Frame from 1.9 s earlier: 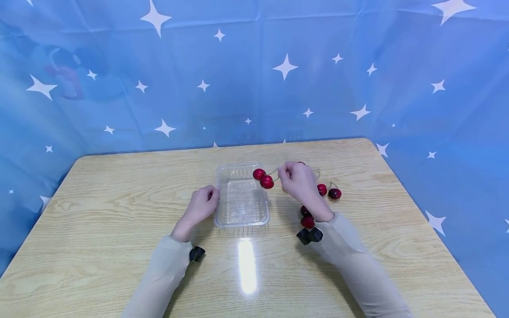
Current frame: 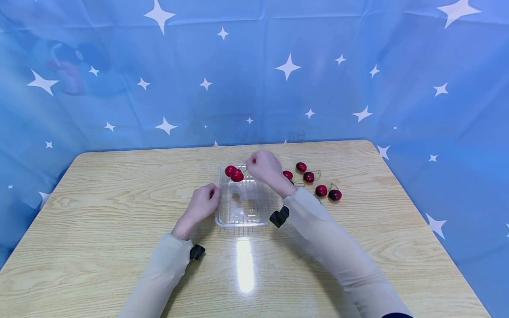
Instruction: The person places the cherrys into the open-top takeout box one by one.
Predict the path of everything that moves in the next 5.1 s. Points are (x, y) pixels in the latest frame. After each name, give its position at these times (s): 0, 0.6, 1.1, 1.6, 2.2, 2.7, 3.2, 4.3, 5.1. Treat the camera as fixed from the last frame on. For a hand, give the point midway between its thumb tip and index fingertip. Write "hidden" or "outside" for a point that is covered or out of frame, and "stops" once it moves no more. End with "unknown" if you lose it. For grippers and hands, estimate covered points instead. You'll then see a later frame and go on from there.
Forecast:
pair of red cherries: (234, 173) (231, 178) (234, 182) (234, 185) (235, 183) stops
right hand: (260, 166) (255, 168) (256, 171) (255, 174) (258, 174) (262, 167) (265, 161) (294, 163) (314, 172)

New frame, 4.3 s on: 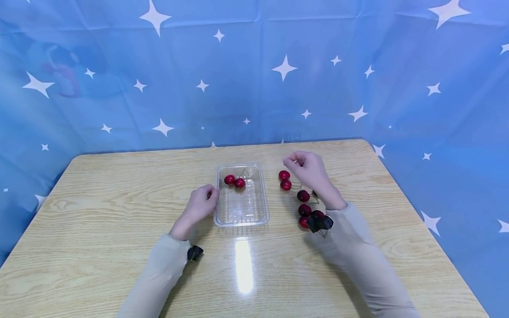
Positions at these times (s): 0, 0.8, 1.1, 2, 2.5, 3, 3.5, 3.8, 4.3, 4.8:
right hand: (291, 163) (311, 171) (318, 176) (332, 198) (335, 214) (334, 226) (334, 230) (336, 223) (336, 219) (338, 217)

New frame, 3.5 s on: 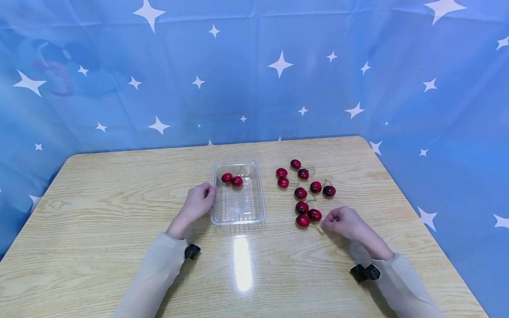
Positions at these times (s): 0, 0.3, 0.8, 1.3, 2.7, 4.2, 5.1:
pair of red cherries: (309, 218) (310, 215) (310, 214) (312, 213) (301, 202) (270, 189) (246, 186)
right hand: (332, 227) (333, 220) (333, 216) (336, 214) (322, 203) (293, 188) (269, 183)

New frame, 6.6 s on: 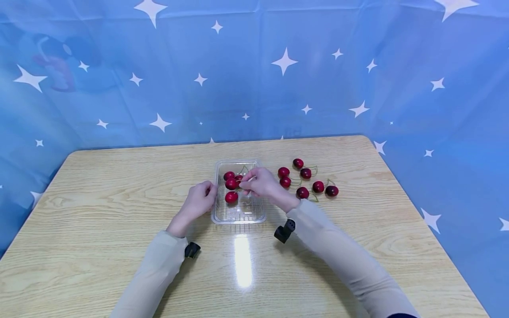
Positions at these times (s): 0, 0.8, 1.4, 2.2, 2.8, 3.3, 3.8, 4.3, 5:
pair of red cherries: (231, 191) (229, 198) stops
right hand: (247, 184) (244, 187) (245, 185) (256, 181) (269, 177) (277, 174) (285, 170) (292, 167) (303, 168)

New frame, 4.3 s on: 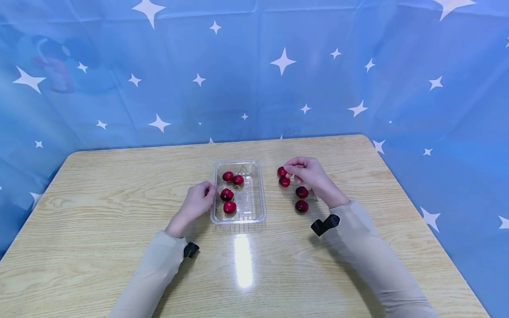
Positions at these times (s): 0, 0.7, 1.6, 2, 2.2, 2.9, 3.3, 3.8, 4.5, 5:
pair of red cherries: (283, 177) (283, 177) (283, 177) (283, 177) (283, 177) (283, 178) (284, 177) (284, 172) (278, 170) (273, 172)
right hand: (291, 167) (302, 168) (305, 174) (303, 176) (301, 178) (298, 185) (299, 184) (299, 176) (294, 175) (288, 176)

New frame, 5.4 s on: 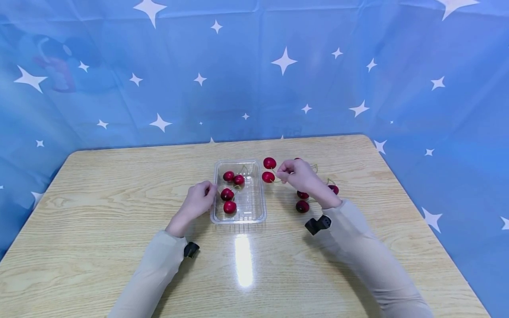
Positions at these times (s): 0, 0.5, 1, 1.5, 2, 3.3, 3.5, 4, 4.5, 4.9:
pair of red cherries: (269, 170) (260, 169) (254, 172) (249, 177) (248, 185) (246, 197) stops
right hand: (284, 176) (276, 174) (271, 176) (265, 181) (264, 187) (270, 182) (276, 179) (284, 176) (292, 174) (298, 172)

